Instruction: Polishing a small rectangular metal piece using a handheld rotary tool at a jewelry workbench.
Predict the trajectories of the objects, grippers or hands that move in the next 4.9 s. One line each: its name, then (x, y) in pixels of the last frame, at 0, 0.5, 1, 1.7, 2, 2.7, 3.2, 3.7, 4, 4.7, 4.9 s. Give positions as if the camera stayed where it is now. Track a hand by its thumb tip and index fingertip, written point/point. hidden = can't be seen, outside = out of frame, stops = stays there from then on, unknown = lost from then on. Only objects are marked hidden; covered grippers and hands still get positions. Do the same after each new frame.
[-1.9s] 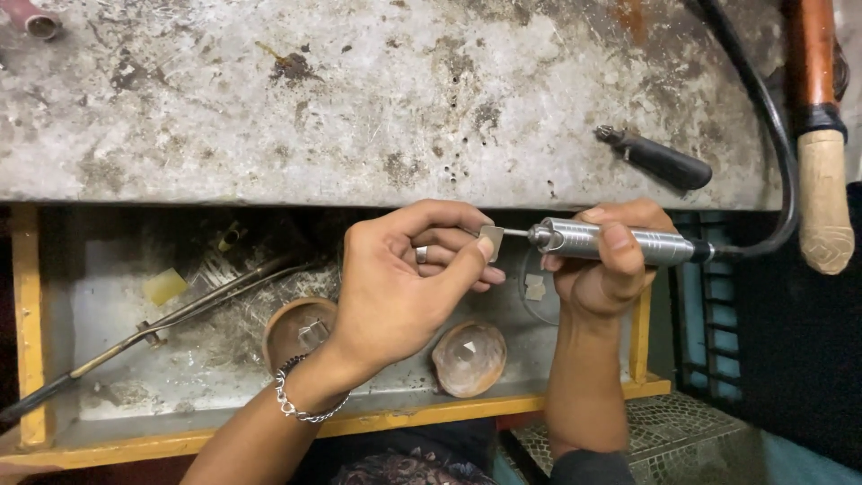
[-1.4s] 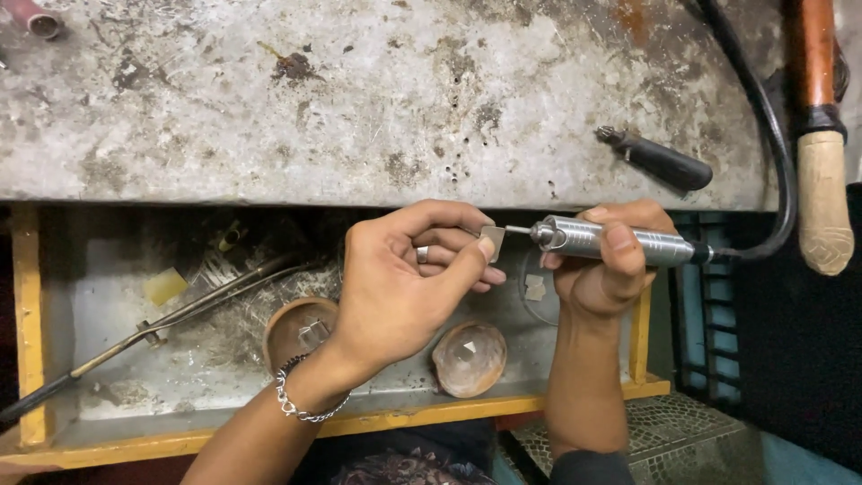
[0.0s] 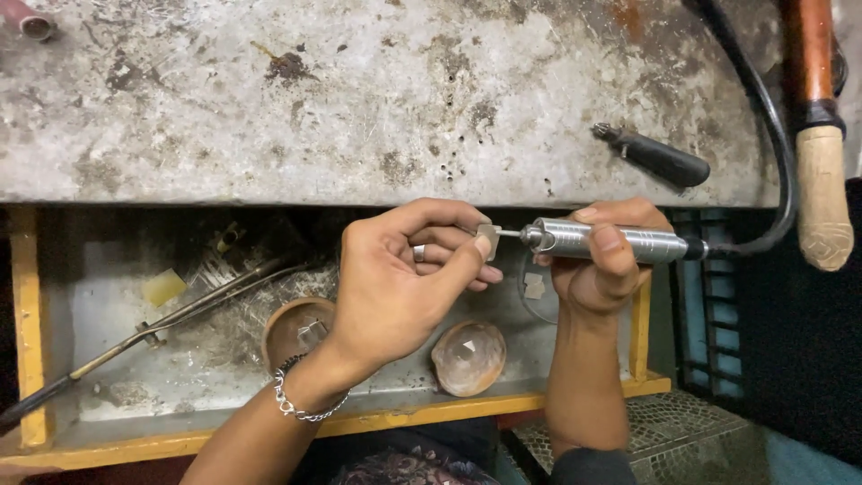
small rectangular metal piece: (488, 241) (488, 241) (488, 241) (488, 240) (488, 241) (486, 242) (500, 264) (510, 398) (501, 390) (479, 308) (465, 270)
silver rotary tool handpiece: (606, 242) (606, 243) (606, 243) (606, 238) (609, 242) (607, 242) (650, 248) (646, 246) (633, 238) (622, 252) (623, 245)
left hand: (488, 238)/(485, 230) (487, 240)/(487, 229) (487, 238)/(487, 230) (486, 240)/(486, 229) (489, 239)/(488, 230) (487, 240)/(486, 229) (496, 273)/(495, 263) (500, 420)/(500, 417) (462, 424)/(485, 400) (472, 316)/(473, 290) (459, 273)/(462, 262)
right hand: (597, 228)/(580, 225) (598, 230)/(580, 226) (598, 228)/(579, 225) (605, 225)/(587, 222) (603, 227)/(586, 223) (598, 226)/(583, 225) (716, 271)/(672, 227) (675, 267)/(645, 219) (653, 251)/(626, 212) (628, 267)/(608, 224) (598, 272)/(622, 214)

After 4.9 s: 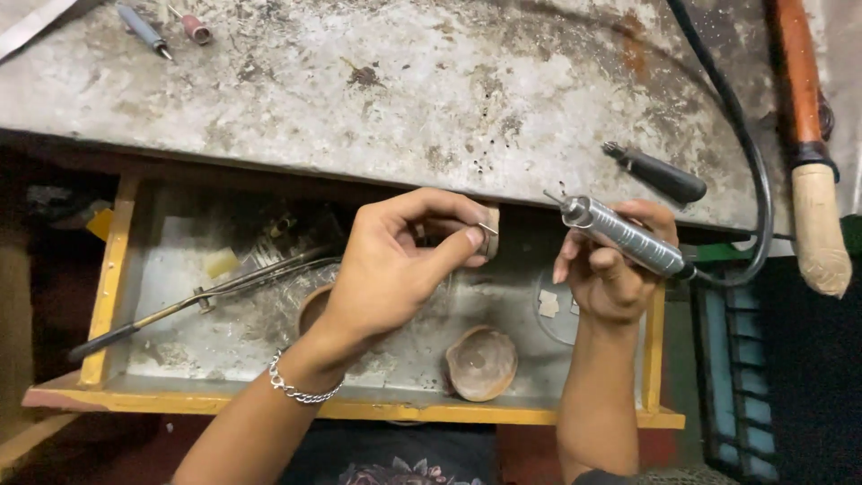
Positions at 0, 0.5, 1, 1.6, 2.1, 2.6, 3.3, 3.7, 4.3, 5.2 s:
silver rotary tool handpiece: (624, 237) (648, 239) (613, 226) (607, 234) (610, 239) stops
right hand: (601, 258)/(624, 212) (650, 237)/(635, 229) (595, 211)/(587, 216) (582, 220)/(579, 220) (584, 226)/(585, 224) (585, 224)/(584, 222) (589, 227)/(586, 225) (585, 227)/(590, 225) stops

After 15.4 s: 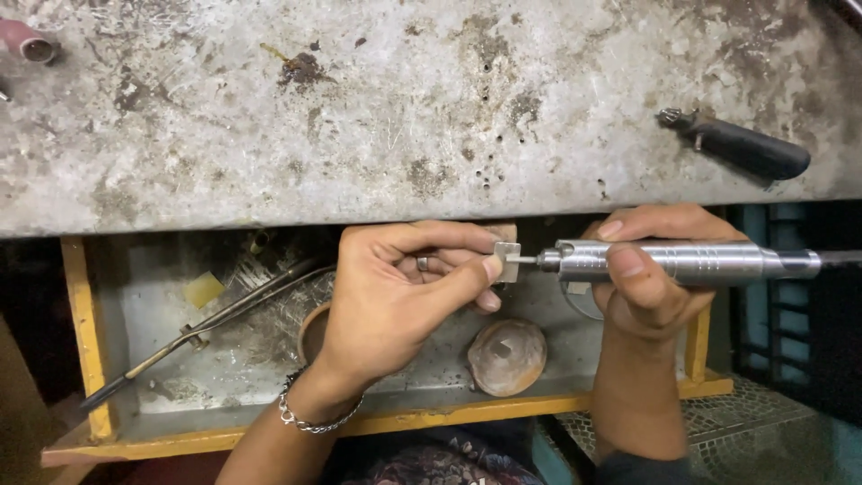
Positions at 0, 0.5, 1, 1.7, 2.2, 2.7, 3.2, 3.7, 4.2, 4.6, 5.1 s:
silver rotary tool handpiece: (665, 261) (662, 265) (664, 264) (664, 263) (668, 261) (669, 255) (666, 258) (666, 258) (667, 255) (714, 268) (661, 248)
right hand: (618, 252)/(612, 229) (617, 252)/(607, 235) (621, 254)/(607, 233) (623, 249)/(612, 232) (626, 248)/(625, 229) (631, 242)/(624, 227) (627, 246)/(619, 224) (626, 247)/(617, 228) (633, 243)/(620, 224) (730, 265)/(677, 244) (626, 232)/(613, 222)

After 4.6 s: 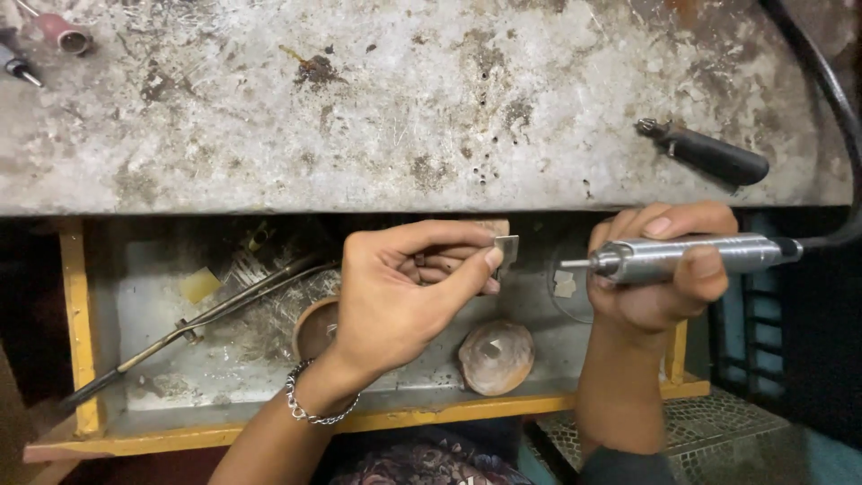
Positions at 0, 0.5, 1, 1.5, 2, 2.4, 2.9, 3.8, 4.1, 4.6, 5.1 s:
silver rotary tool handpiece: (687, 257) (641, 243) (644, 239) (639, 248) (642, 253) (639, 245) stops
right hand: (700, 254)/(655, 238) (610, 228)/(598, 220) (618, 219)/(608, 213) (591, 231)/(594, 221) (593, 237)/(597, 224) (597, 223)/(597, 219) (612, 222)/(610, 216) (608, 225)/(602, 221) (604, 226)/(595, 222) (610, 220)/(606, 214) (604, 227)/(602, 226)

